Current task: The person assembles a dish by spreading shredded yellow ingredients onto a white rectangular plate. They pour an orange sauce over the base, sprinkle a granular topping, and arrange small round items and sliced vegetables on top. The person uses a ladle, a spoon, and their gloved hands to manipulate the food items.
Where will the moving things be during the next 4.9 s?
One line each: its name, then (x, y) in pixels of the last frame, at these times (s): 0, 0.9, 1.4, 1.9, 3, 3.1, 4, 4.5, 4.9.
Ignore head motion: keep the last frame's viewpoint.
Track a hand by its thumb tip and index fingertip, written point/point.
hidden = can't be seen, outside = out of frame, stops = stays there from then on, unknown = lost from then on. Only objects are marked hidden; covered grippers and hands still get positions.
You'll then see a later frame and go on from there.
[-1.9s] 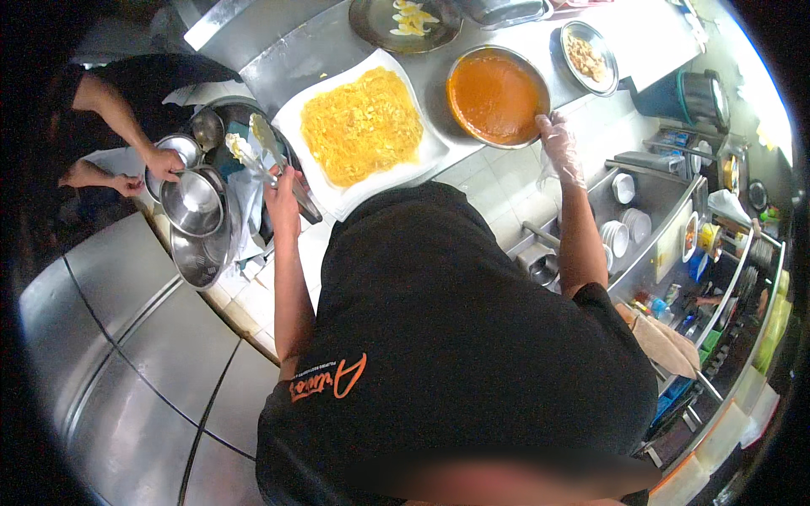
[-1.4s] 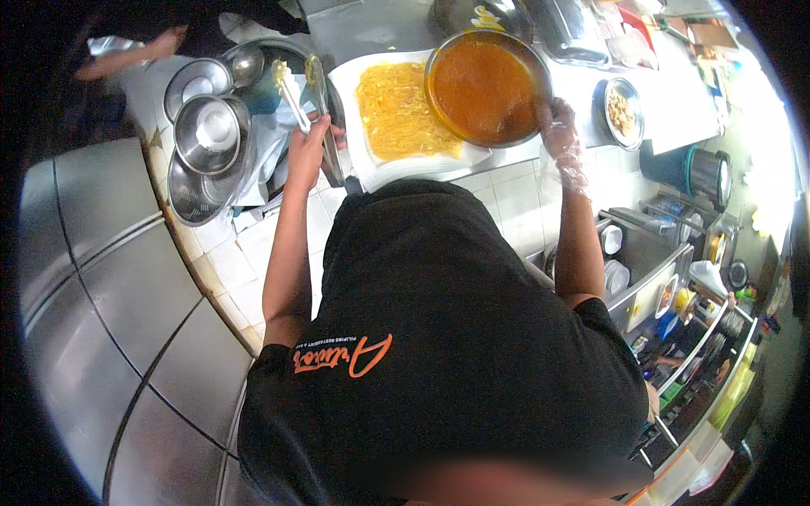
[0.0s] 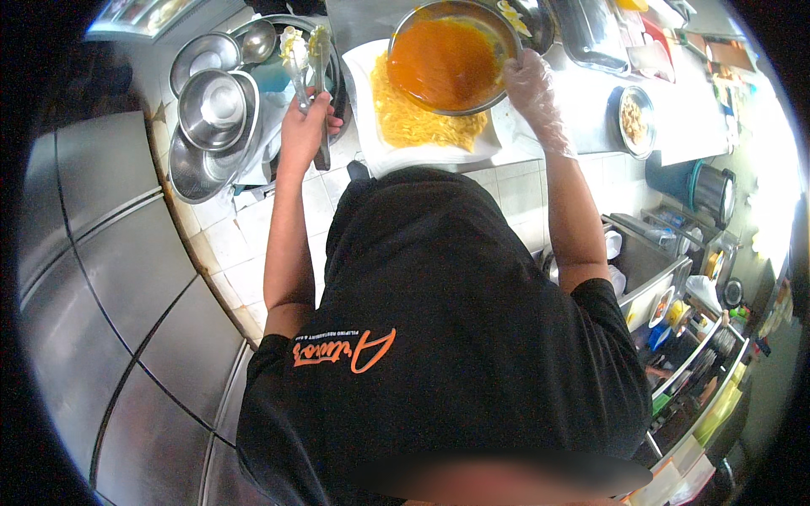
round metal sauce bowl: (454, 58) (464, 78) (520, 95) (491, 110) (520, 66) (516, 58) (529, 72) (534, 101) (512, 62)
metal tongs: (310, 83) (315, 76) (314, 78) (316, 72) (312, 68) (309, 68) (306, 67) (291, 81) (298, 73)
left hand: (326, 93)/(320, 92) (331, 87)/(323, 85) (329, 87)/(321, 86) (333, 80)/(325, 78) (328, 76)/(321, 75) (324, 77)/(317, 75) (322, 73)/(315, 73) (307, 86)/(303, 86) (313, 81)/(309, 81)
right hand: (512, 61)/(518, 65) (521, 82)/(525, 88) (572, 107)/(576, 109) (545, 112)/(549, 119) (574, 64)/(580, 63) (575, 58)/(580, 56) (580, 67)/(588, 68) (589, 93)/(595, 94) (566, 51)/(572, 53)

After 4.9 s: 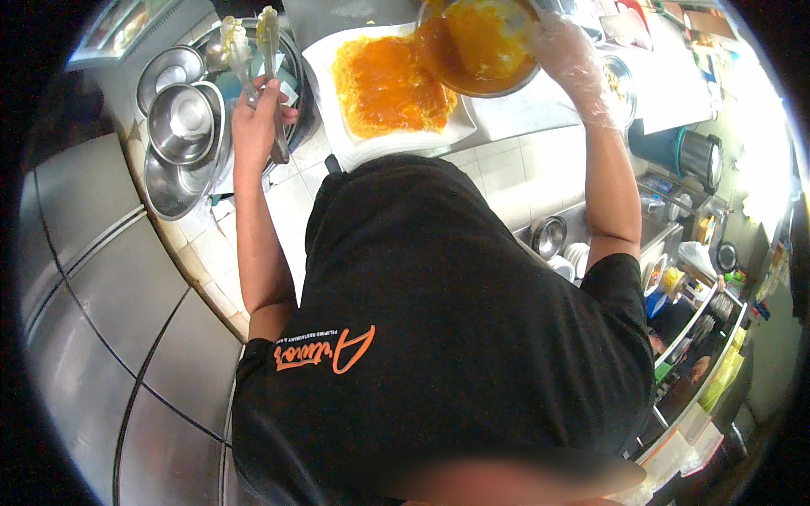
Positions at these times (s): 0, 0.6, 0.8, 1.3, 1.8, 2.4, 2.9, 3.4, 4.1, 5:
round metal sauce bowl: (480, 40) (409, 24) (400, 31) (395, 68) (432, 87) (492, 49) (471, 57) (416, 46) (409, 51) (394, 45)
metal tongs: (259, 76) (250, 81) (245, 86) (248, 90) (249, 86) (262, 73) (269, 78) (273, 74) (319, 81) (380, 115)
left hand: (275, 82)/(273, 81) (265, 88)/(261, 87) (261, 92)/(256, 91) (262, 93)/(261, 93) (264, 88)/(265, 89) (277, 79)/(276, 80) (277, 82)/(282, 91) (268, 98)/(266, 89) (305, 113)/(292, 90) (368, 138)/(357, 117)
right hand: (536, 24)/(543, 26) outside outside (439, 42)/(425, 27) (483, 68)/(477, 56) (554, 36)/(554, 27) (537, 44)/(541, 38) (483, 32)/(487, 20) (480, 31)/(476, 13) (440, 24)/outside

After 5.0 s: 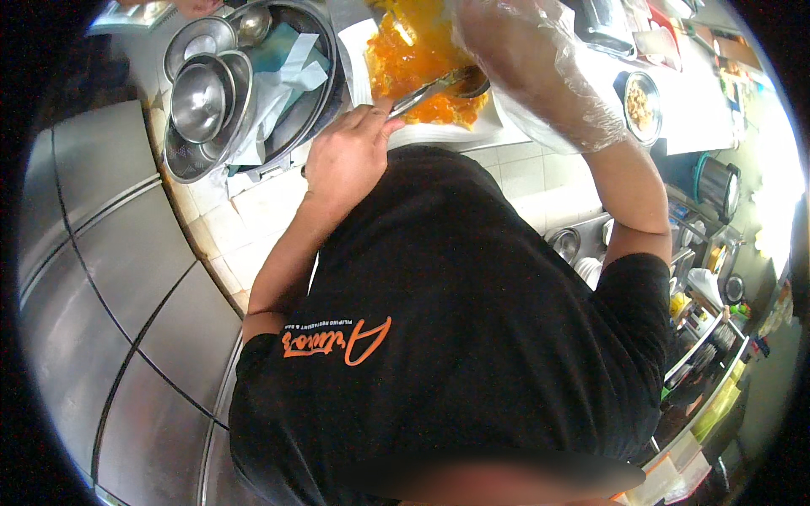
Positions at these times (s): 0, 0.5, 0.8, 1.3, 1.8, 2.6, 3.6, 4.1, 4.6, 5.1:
round metal sauce bowl: (433, 32) (430, 44) (426, 48) (423, 45) (450, 31) outside hidden hidden hidden hidden
metal tongs: (411, 100) (392, 93) (390, 93) (357, 65) (356, 78) (371, 69) (344, 90) (343, 44) outside outside
left hand: (397, 122)/(388, 100) (381, 113)/(372, 95) (378, 116)/(369, 98) (342, 89)/(336, 72) (343, 105)/(333, 76) (371, 109)/(339, 78) (368, 117)/(317, 108) (354, 75)/(315, 54) (373, 7)/outside (331, 74)/(320, 64)
right hand: (480, 16)/outside (467, 19)/outside (457, 23)/(464, 7) (477, 9)/outside (540, 10)/outside unknown

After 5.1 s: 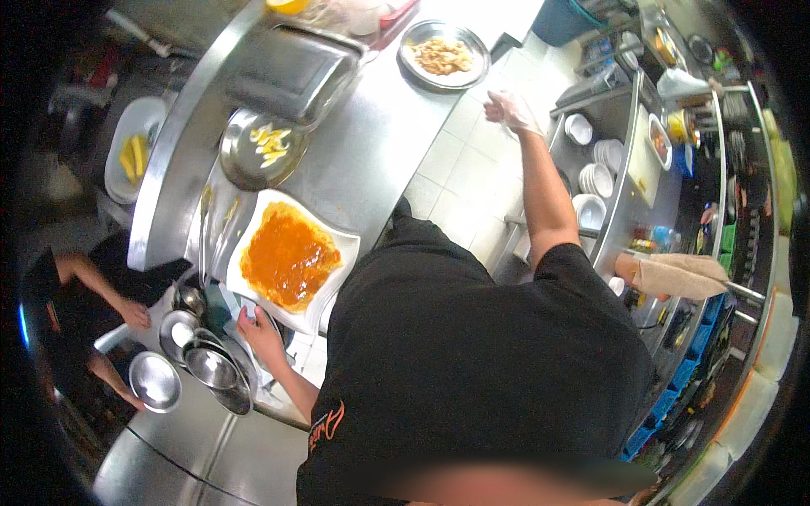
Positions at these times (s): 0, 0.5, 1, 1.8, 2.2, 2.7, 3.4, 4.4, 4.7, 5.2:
small white rectangular dish: hidden hidden hidden outside outside (311, 55) (234, 205) (216, 305) (226, 297) (240, 252)
left hand: (252, 307)/(243, 304) (571, 216)/(579, 197) (548, 43)/(559, 33) (388, 164)/(393, 152) (322, 256)/(316, 248) (344, 373)/(337, 380) (373, 312)/(370, 308) (382, 308)/(381, 303) stops
right hand: (487, 92)/(486, 100) (479, 120)/(482, 128) (485, 30)/(482, 20) outside outside (335, 66)/(296, 37) (251, 196)/(213, 185) (224, 301)/(197, 283) (236, 290)/(199, 284) (260, 244)/(222, 234)

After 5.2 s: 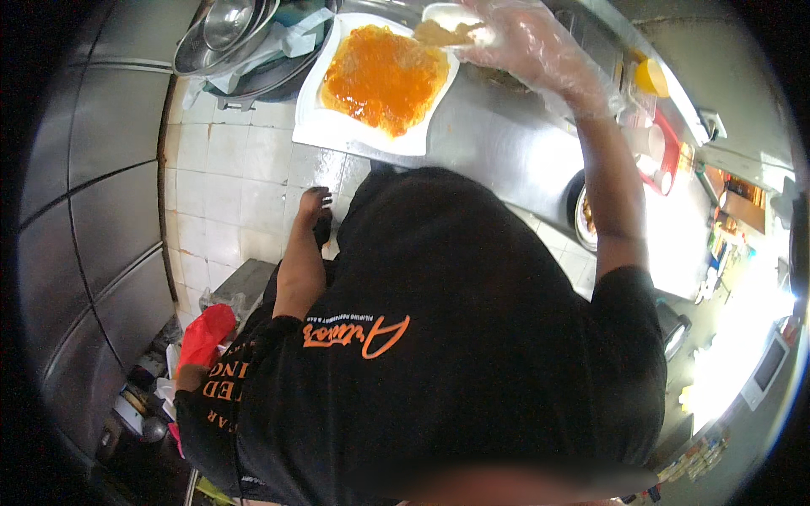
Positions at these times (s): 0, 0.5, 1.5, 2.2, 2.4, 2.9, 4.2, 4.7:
small white rectangular dish: (453, 27) (398, 15) (643, 226) (649, 221) (649, 221) (649, 221) (649, 221) hidden
clear plastic tub of crumbs: hidden hidden hidden (650, 174) (668, 195) (609, 206) (472, 134) (468, 120)
clear plastic lid: hidden hidden hidden (650, 171) (669, 193) (612, 202) (578, 193) (533, 166)
red plastic spoon: hidden hidden hidden (650, 175) (669, 198) (613, 199) (474, 129) (468, 113)
left hand: (324, 191)/(327, 188) (325, 188)/(328, 187) (395, 210)/(389, 213) (496, 219)/(481, 219) (500, 224)/(486, 224) (620, 187)/(617, 168) (504, 114)/(509, 106) (463, 98)/(448, 91)
right hand: (461, 50)/(463, 6) (406, 29)/outside (635, 226)/(644, 221) (665, 196)/(658, 191) (673, 219)/(671, 215) (650, 213)/(641, 209) (611, 198)/(611, 198) (540, 163)/(539, 144)

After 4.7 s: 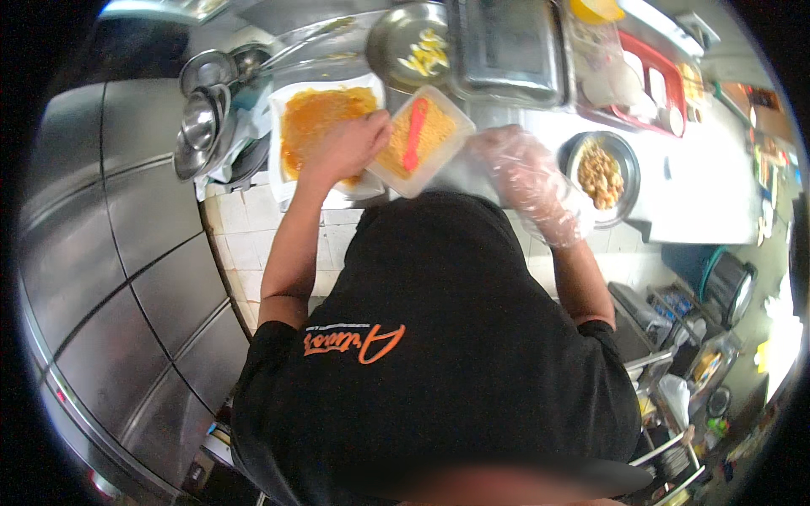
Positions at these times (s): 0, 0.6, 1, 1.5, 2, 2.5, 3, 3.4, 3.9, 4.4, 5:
clear plastic tub of crumbs: (419, 140) (369, 129) (351, 99) (332, 76) (235, 141) (231, 146) (240, 133) (238, 130) (241, 133) (267, 117) (290, 100)
clear plastic lid: (473, 173) (455, 148) (441, 130) (441, 130) (441, 130) (441, 130) (441, 130) (441, 130) hidden hidden hidden
red plastic spoon: (415, 134) (358, 133) (344, 72) (349, 96) (304, 108) (296, 78) (353, 73) (344, 106) (315, 90) (372, 103) (318, 109)
left hand: (390, 130)/(378, 129) (329, 127)/(329, 123) (309, 109)/(310, 111) (291, 93)/(290, 97) (208, 164)/(215, 168) (207, 171)/(213, 172) (212, 158)/(220, 156) (208, 156)/(209, 154) (212, 157)/(218, 156) (231, 140)/(234, 139) (249, 119)/(248, 122)
right hand: (490, 163)/(482, 144) (389, 121)/(374, 112) (373, 78)/(365, 66) (350, 97)/(350, 92) (310, 115)/(300, 104) (288, 74)/(297, 72) (362, 76)/(364, 60) (358, 99)/(354, 89) (321, 86)/(322, 76) (385, 94)/(377, 87) (325, 105)/(325, 94)

